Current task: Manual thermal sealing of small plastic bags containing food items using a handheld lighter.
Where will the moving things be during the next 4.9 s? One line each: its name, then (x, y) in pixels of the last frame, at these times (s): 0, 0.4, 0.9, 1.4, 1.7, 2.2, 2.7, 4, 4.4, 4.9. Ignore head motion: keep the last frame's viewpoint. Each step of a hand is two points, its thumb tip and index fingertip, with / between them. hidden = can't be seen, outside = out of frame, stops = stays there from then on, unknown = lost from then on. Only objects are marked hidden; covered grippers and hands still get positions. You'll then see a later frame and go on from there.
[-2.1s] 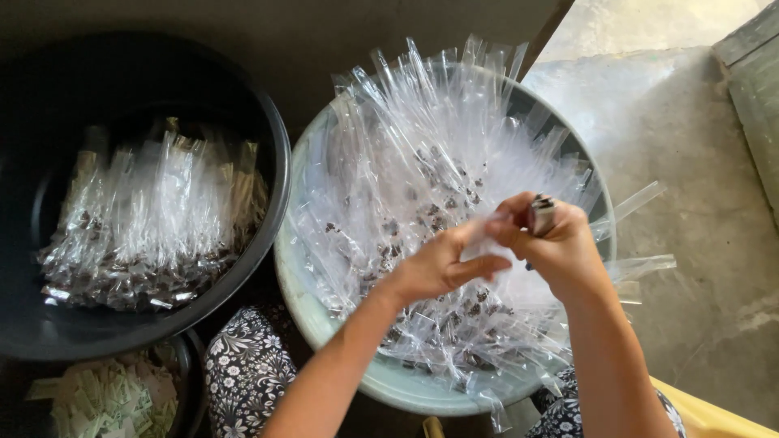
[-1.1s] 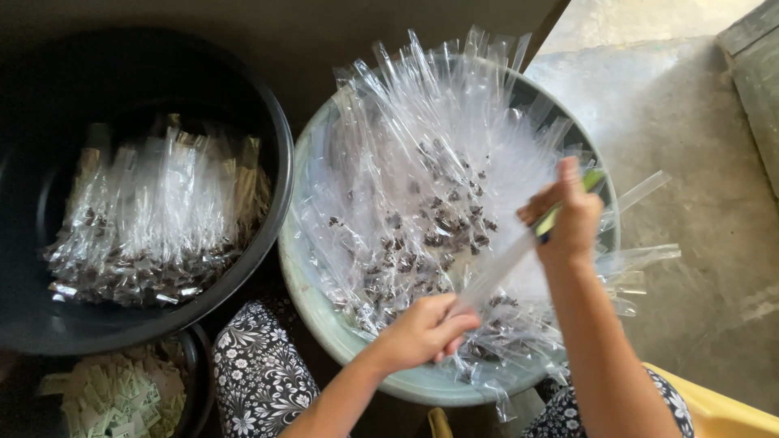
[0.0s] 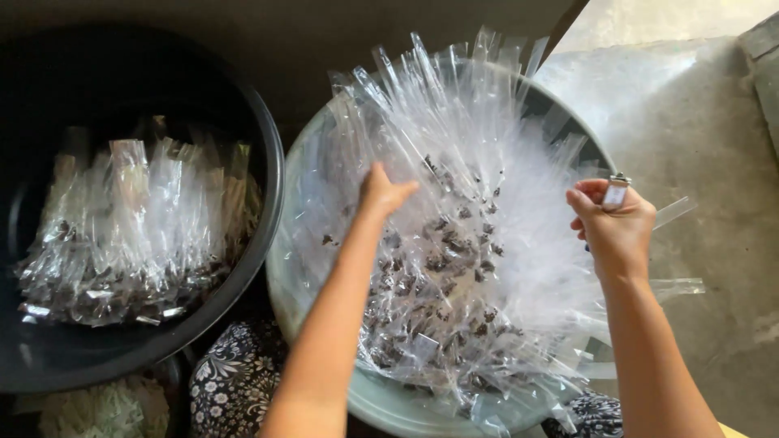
small green and blue metal stapler: (615, 197) (579, 225) (572, 243) (576, 238) (541, 257) (733, 262) (658, 241) (523, 244) (651, 207) (627, 203)
bunch of narrow clear bags with dark spice: hidden hidden (497, 275) (483, 281) (467, 295) (563, 274) (544, 280) (477, 294) (351, 297) (145, 225)
left hand: (418, 187)/(382, 166) (432, 186)/(425, 188) (477, 248)/(453, 230) (461, 252)/(454, 233) (465, 266)/(443, 211) (464, 292)/(467, 272) (413, 225)/(421, 219) (487, 299)/(473, 318) (342, 358)/(361, 331) (157, 252)/(115, 236)
right hand: (569, 193)/(578, 189) (535, 227)/(538, 217) (519, 234)/(522, 230) (525, 226)/(526, 219) (484, 266)/(479, 242) (641, 235)/(657, 226) (583, 232)/(592, 225) (515, 207)/(487, 247) (640, 171)/(627, 201) (592, 190)/(599, 198)

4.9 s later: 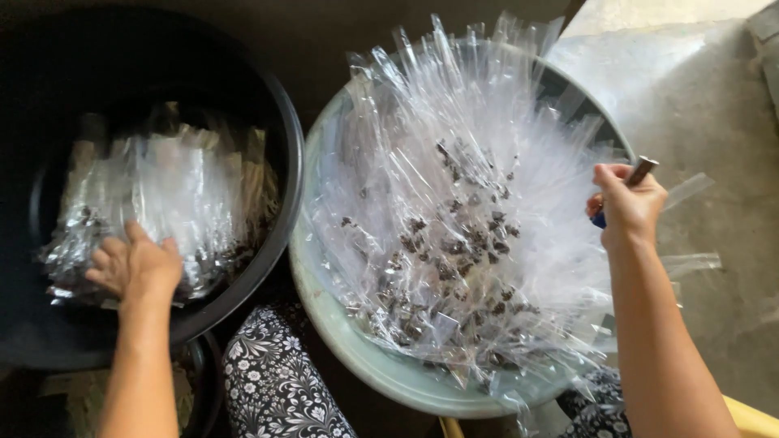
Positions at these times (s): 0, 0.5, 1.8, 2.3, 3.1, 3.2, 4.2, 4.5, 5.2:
small green and blue metal stapler: (634, 179) (698, 176) (572, 209) (565, 206) (547, 218) (550, 218) (582, 225) (654, 221) (588, 227)
bunch of narrow clear bags with dark spice: (158, 209) (183, 212) stops
bunch of narrow clear bags with dark spice: hidden (579, 183) (502, 238) (502, 237) (492, 250) (494, 251) (496, 307) (544, 242) (516, 271)
left hand: (170, 238)/(128, 222) (417, 168)/(390, 170) (505, 255)/(492, 241) (492, 263)/(473, 248) (483, 250)/(477, 250) (484, 251)/(481, 253) (483, 338)/(472, 359) (407, 228)/(403, 217) (492, 220)/(492, 216)
right hand: (599, 167)/(606, 176) (632, 160)/(638, 167) (523, 205)/(527, 202) (519, 198)/(521, 196) (497, 221)/(500, 214) (502, 220)/(506, 212) (535, 245)/(530, 244) (581, 228)/(593, 225) (528, 241)/(524, 193)

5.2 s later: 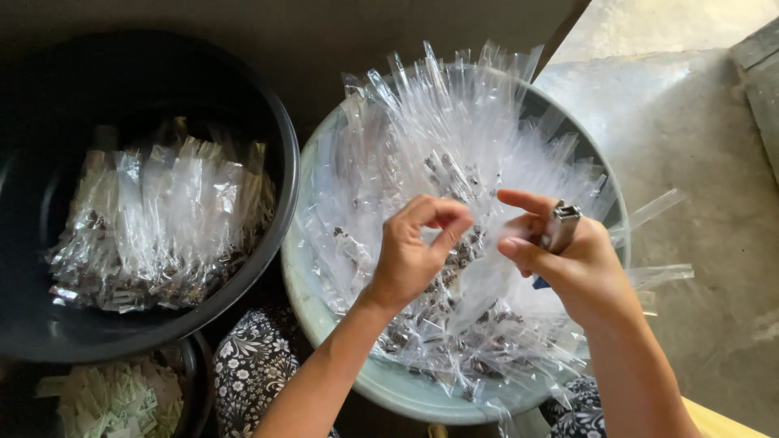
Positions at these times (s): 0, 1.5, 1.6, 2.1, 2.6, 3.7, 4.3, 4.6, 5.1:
small green and blue metal stapler: (559, 232) (602, 203) (656, 197) (532, 224) (648, 182) (561, 218) (544, 229) (567, 223) (684, 205)
bunch of narrow clear bags with dark spice: (487, 270) (431, 271) (306, 184) (169, 192) (162, 196) stops
bunch of narrow clear bags with dark spice: hidden hidden hidden hidden (548, 199) (492, 231) (466, 255) (481, 253) (551, 208)
left hand: (469, 224)/(469, 220) (419, 311)/(425, 318) (305, 273)/(312, 247) (202, 221)/(168, 211) (430, 180)/(417, 172) (460, 216)/(462, 208) (486, 249)/(471, 236) (440, 199)/(463, 208) (473, 337)/(475, 273)
right hand: (503, 244)/(501, 200) (608, 163)/(589, 192) (646, 161)/(628, 179) (515, 237)/(537, 247) (599, 172)/(604, 173) (505, 211)/(509, 204) (489, 239)/(486, 218) (509, 226)/(513, 225) (620, 200)/(632, 191)

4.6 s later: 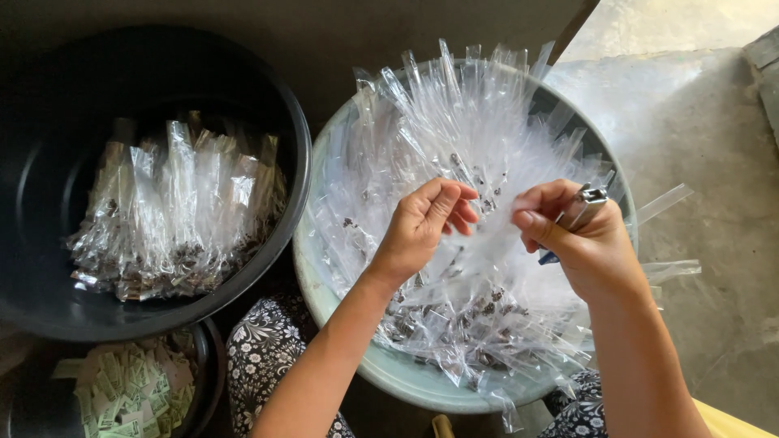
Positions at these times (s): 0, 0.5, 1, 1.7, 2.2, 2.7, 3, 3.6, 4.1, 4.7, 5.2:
small green and blue metal stapler: (578, 214) (695, 196) (745, 206) (583, 219) (578, 226) (595, 203) (520, 227) (644, 190) (531, 219) (584, 208) (551, 208)
bunch of narrow clear bags with dark spice: (493, 243) (565, 198) (604, 203) (525, 241) (516, 255) (500, 238) (481, 233) (317, 172) (195, 168) (192, 178) (192, 178)
bunch of narrow clear bags with dark spice: hidden hidden hidden hidden hidden hidden hidden hidden hidden (513, 229) (493, 233)
left hand: (455, 189)/(476, 199) (482, 330)/(485, 268) (418, 196)/(415, 203) (504, 215)/(499, 213) (490, 244)/(509, 271) (488, 250)/(499, 285) (477, 242)/(479, 272) (317, 227)/(328, 234) (219, 195)/(199, 181) (413, 186)/(413, 182) (509, 230)/(483, 218)
right hand: (521, 217)/(525, 217) (631, 193)/(644, 183) (671, 185)/(688, 184) (531, 224)/(528, 182) (522, 242)/(513, 201) (540, 198)/(546, 160) (508, 198)/(480, 193) (622, 160)/(614, 180) (521, 225)/(526, 222) (535, 219)/(539, 228) (505, 203)/(508, 200)

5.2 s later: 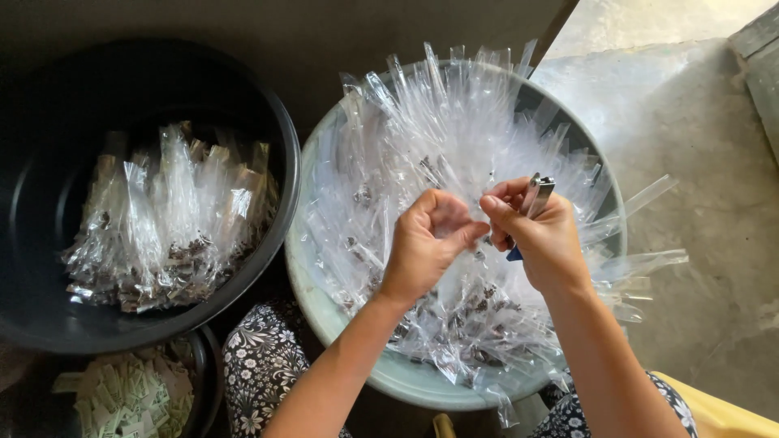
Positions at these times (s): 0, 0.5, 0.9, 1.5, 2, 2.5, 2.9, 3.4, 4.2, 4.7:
small green and blue metal stapler: (533, 204) (649, 188) (516, 215) (521, 214) (536, 214) (527, 223) (553, 205) (502, 222) (474, 207) (495, 201)
bunch of narrow clear bags with dark spice: (477, 231) (536, 197) (465, 235) (462, 232) (471, 244) (467, 258) (473, 243) (466, 261) (178, 203) (183, 188)
left hand: (491, 228)/(466, 217) (416, 185)/(395, 191) (465, 207)/(449, 212) (469, 228)/(460, 214) (472, 244)/(467, 236) (460, 276)/(474, 262) (472, 254)/(480, 286) (482, 277)/(481, 301) (180, 239)/(168, 219) (351, 257)/(314, 252)
right hand: (488, 201)/(491, 198) (611, 159)/(607, 158) (469, 219)/(473, 217) (475, 223)/(476, 218) (485, 221)/(483, 209) (474, 237)/(478, 228) (503, 200)/(500, 172) (494, 188)/(484, 230) (450, 212)/(451, 213) (468, 202)/(468, 202)

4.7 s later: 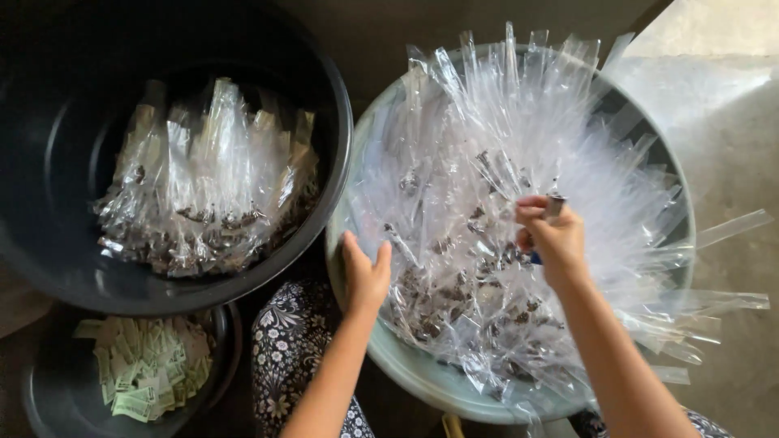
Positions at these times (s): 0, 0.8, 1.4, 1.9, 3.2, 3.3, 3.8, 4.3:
small green and blue metal stapler: (553, 209) (614, 241) (636, 221) (594, 241) (565, 239) (564, 235) (720, 221) (630, 240)
bunch of narrow clear bags with dark spice: (505, 189) (536, 234) (555, 226) (520, 254) (514, 253) (520, 269) (274, 149) (237, 159)
left hand: (385, 245)/(346, 233) (493, 190)/(480, 177) (512, 235)/(508, 225) (531, 257)/(526, 254) (520, 269)/(513, 291) (526, 289)/(523, 306) (271, 203)/(276, 202) (223, 193)/(203, 170)
right hand: (522, 206)/(521, 205) (558, 231)/(551, 233) (592, 196)/(590, 194) (536, 247)/(535, 230) (564, 203)/(521, 218) (552, 197)/(531, 238) (674, 194)/(671, 210) (606, 255)/(606, 257)

